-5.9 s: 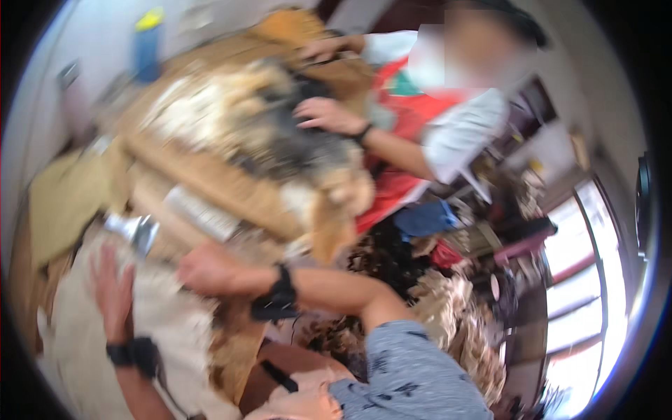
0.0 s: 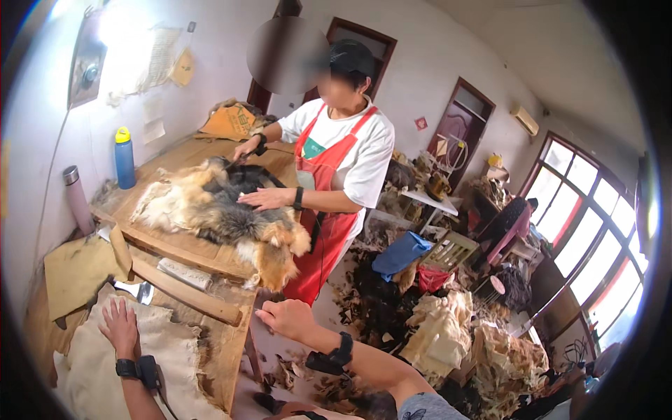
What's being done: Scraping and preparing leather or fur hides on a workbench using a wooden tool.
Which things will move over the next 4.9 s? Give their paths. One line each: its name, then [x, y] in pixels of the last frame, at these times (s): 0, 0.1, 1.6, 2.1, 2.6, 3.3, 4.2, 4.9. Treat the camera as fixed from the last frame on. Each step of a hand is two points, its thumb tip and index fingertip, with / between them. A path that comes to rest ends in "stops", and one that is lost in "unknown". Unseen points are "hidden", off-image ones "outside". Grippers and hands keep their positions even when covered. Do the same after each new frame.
black and tan fur hide with cream leather underside: [131, 367] [132, 373] hidden hidden hidden [133, 381] [138, 390] [138, 397]
right hand: [258, 313]/[269, 315] [258, 313]/[270, 315] [327, 330]/[333, 335] [314, 326]/[321, 332] [301, 335]/[305, 339] [282, 329]/[290, 330] [236, 327]/[246, 327] [205, 326]/[209, 320]

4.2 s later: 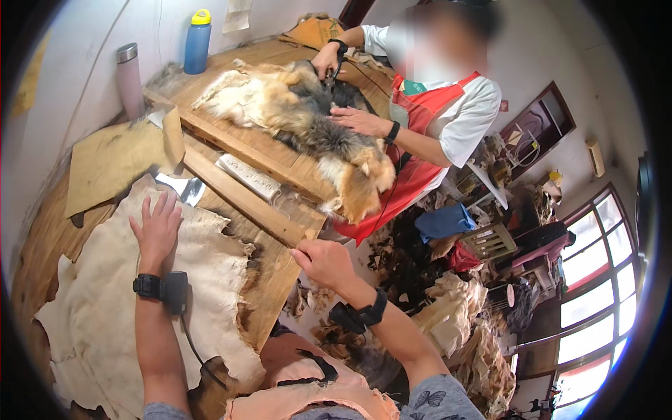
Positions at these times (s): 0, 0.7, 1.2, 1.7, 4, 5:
left hand: [177, 214]/[172, 198] [179, 212]/[173, 195] [179, 211]/[173, 195] [178, 210]/[172, 195] [187, 218]/[169, 194] [193, 238]/[176, 214]
right hand: [295, 252]/[304, 254] [261, 245]/[266, 238] [243, 253]/[260, 243] [240, 254]/[255, 250] [268, 285]/[262, 280] [251, 297]/[244, 295]

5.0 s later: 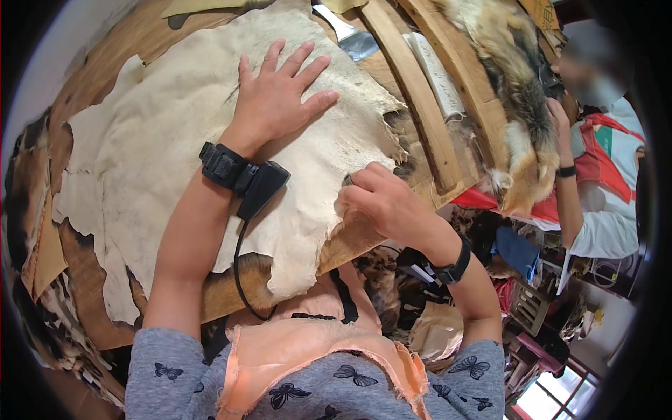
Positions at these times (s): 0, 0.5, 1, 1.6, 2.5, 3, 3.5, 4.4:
black and tan fur hide with cream leather underside: [226, 152] [232, 151] [227, 156] [222, 166] [225, 173] [226, 169] [225, 160] [206, 156]
right hand: [358, 210]/[352, 203] [379, 226]/[366, 217] [422, 258]/[419, 250] [345, 230]/[338, 220] [353, 251]/[363, 250] [342, 250]/[354, 263] [356, 263]/[361, 267] [339, 261]/[346, 269]

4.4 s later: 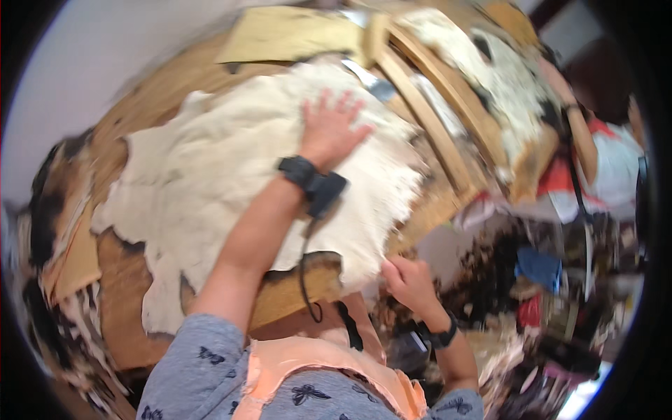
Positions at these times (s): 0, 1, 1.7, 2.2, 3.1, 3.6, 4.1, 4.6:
black and tan fur hide with cream leather underside: [268, 178] [240, 188] [198, 220] [189, 224] [214, 204] [225, 208] [215, 206] [217, 215]
left hand: [369, 128]/[358, 99] [157, 296]/[149, 287] [163, 287]/[164, 291] [159, 297]/[163, 308] [164, 312]/[166, 323] [159, 309]/[158, 316] [167, 308]/[166, 312] [172, 320]/[175, 323]
right hand: [384, 263]/[390, 272] [398, 218]/[404, 225] [222, 251]/[223, 247] [177, 229]/[158, 213] [172, 233]/[155, 208] [399, 219]/[401, 212] [393, 231]/[402, 246] [405, 233]/[411, 243]

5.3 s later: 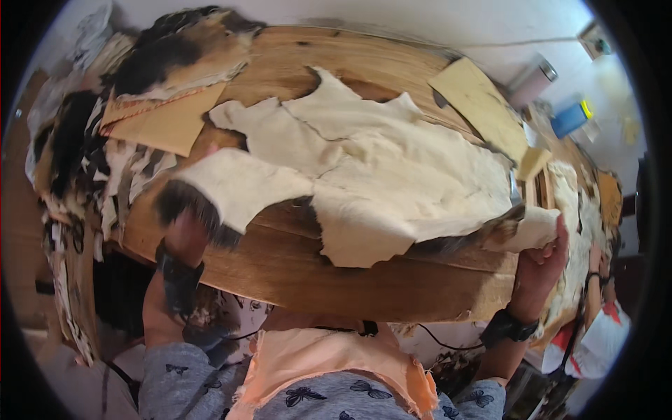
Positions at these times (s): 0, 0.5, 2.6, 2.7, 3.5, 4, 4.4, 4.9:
black and tan fur hide with cream leather underside: [373, 178] [365, 153] [422, 165] [424, 165] [437, 163] [432, 164] [397, 154] [391, 153]
left hand: [196, 160]/[209, 152] [272, 101]/[276, 98] [387, 135]/[387, 130] [404, 142]/[403, 139] [442, 137]/[439, 128] [441, 128]/[435, 124] [356, 138]/[349, 125] [285, 165]/[272, 153]
right hand: [563, 215]/[555, 225] [495, 121]/[495, 129] [512, 214]/[515, 203] [510, 215]/[513, 203] [502, 214]/[503, 201] [501, 204]/[504, 202] [505, 207]/[510, 194] [508, 216]/[511, 197]

